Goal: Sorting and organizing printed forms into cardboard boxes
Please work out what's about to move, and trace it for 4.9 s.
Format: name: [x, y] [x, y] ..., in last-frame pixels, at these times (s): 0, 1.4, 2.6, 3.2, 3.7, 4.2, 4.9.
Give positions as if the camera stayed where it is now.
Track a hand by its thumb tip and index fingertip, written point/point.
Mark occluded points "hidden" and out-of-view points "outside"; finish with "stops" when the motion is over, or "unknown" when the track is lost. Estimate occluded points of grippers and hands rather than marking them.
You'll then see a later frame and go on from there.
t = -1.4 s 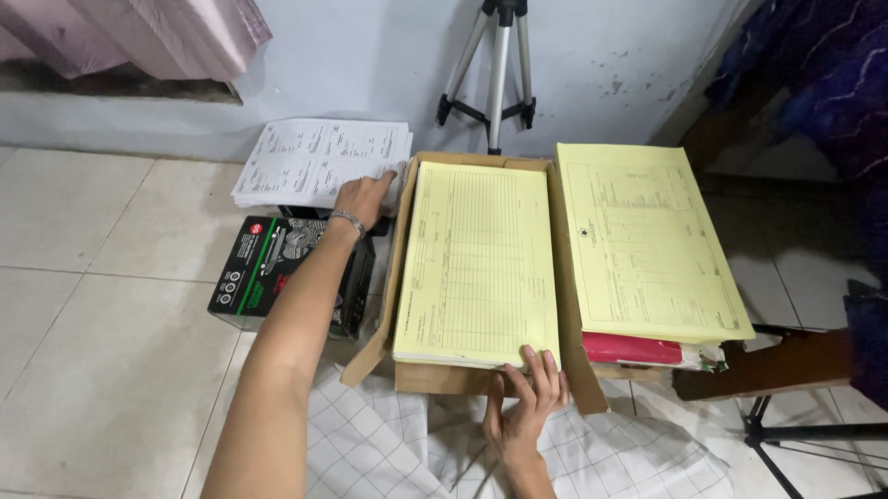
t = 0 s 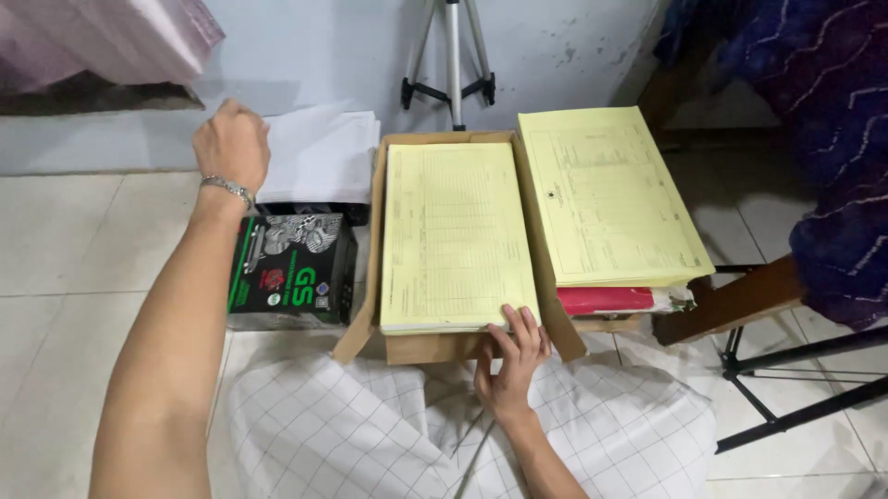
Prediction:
white four-panel form: [298, 139] [451, 238] [454, 225] [454, 225] [454, 225] [454, 225] hidden
yellow form with round emblem: [608, 191] [608, 191] [608, 191] [608, 191] [605, 181] [580, 206] [452, 228]
left hand: [257, 127]/[253, 131] [391, 322]/[403, 307] [469, 350]/[467, 316] [470, 340]/[463, 311] [470, 344]/[459, 316] [468, 346]/[459, 323] [461, 347]/[465, 327]
right hand: [487, 350]/[491, 324] [502, 347]/[497, 322] [539, 338]/[538, 323] [605, 281]/[606, 257] [619, 270]/[607, 262] [585, 269]/[559, 268] [439, 295]/[426, 293]

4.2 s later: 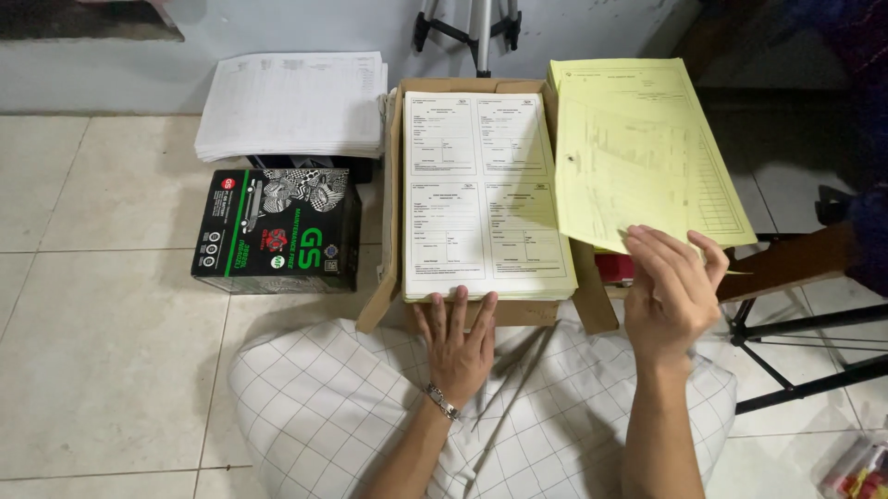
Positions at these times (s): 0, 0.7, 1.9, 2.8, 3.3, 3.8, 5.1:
yellow form with round emblem: [631, 173] [488, 195] stops
left hand: [497, 320]/[494, 298] [491, 321]/[497, 301] [490, 324]/[498, 299] [489, 325]/[496, 306] [472, 321]/[471, 306] [335, 166]/[330, 149] [309, 114]/[314, 110]
right hand: [649, 246]/[621, 244] [486, 270]/[473, 268] [478, 277]/[463, 272] [485, 297]/[494, 270] [520, 311]/[546, 290] [514, 321]/[540, 296] [517, 322]/[541, 294]

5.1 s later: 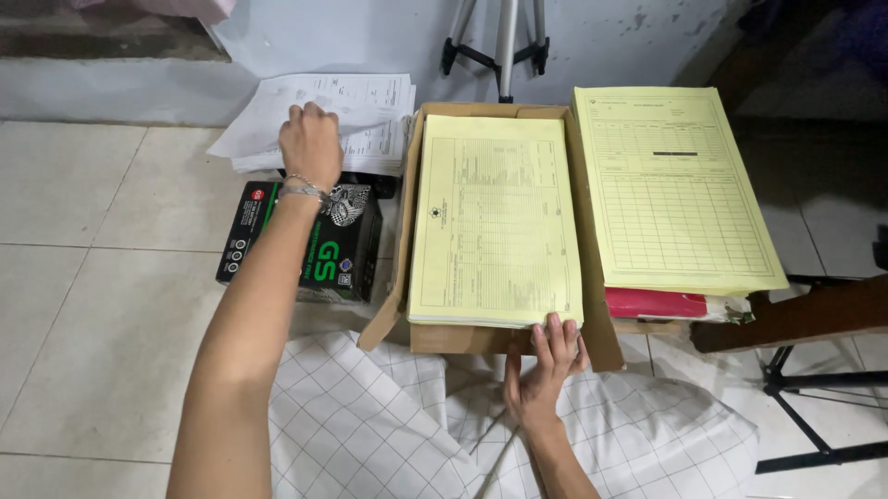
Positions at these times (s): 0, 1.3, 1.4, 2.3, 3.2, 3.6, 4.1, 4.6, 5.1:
white sheet with faint print: [298, 122] [501, 227] [502, 224] [496, 215] stops
yellow table form with black bar: [672, 183] [672, 183] [672, 183] [672, 183] [672, 183] [672, 183] [672, 182] [674, 186] [566, 174]
left hand: [320, 132]/[325, 128] [448, 338]/[451, 309] [457, 337]/[452, 303] [505, 351]/[499, 316] [495, 348]/[494, 319] [492, 348]/[492, 319] [494, 355]/[493, 328] [499, 357]/[494, 330] [490, 356]/[494, 326]
right hand: [514, 349]/[536, 324] [533, 360]/[548, 331] [533, 359]/[546, 328] [534, 350]/[536, 317] [678, 287]/[669, 264] [689, 294]/[668, 273] [700, 288]/[693, 268] [707, 274]/[708, 252] [587, 269]/[560, 262]

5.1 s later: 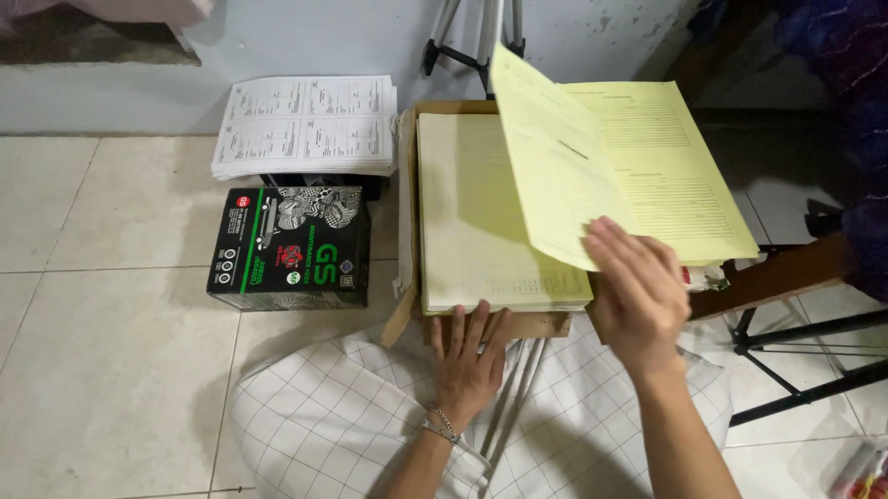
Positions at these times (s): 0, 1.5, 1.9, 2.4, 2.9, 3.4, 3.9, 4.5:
yellow table form with black bar: [562, 166] [505, 208] [502, 205] [507, 211] stops
white four-panel form: [307, 122] [307, 122] [307, 122] [307, 122] [307, 122] [320, 120] [323, 121] [336, 112]
left hand: [502, 343]/[507, 312] [500, 347]/[509, 315] [493, 350]/[503, 323] [370, 221]/[380, 206] [365, 169]/[376, 155] [363, 153]/[378, 145] [381, 143]/[377, 141] [322, 106]/[320, 103]
right hand: [606, 246]/[583, 241] [503, 307]/[491, 275] [499, 314]/[503, 277] [531, 319]/[538, 315] [523, 322]/[533, 311] [524, 325]/[534, 312] [525, 325]/[535, 312] [532, 327]/[538, 310]

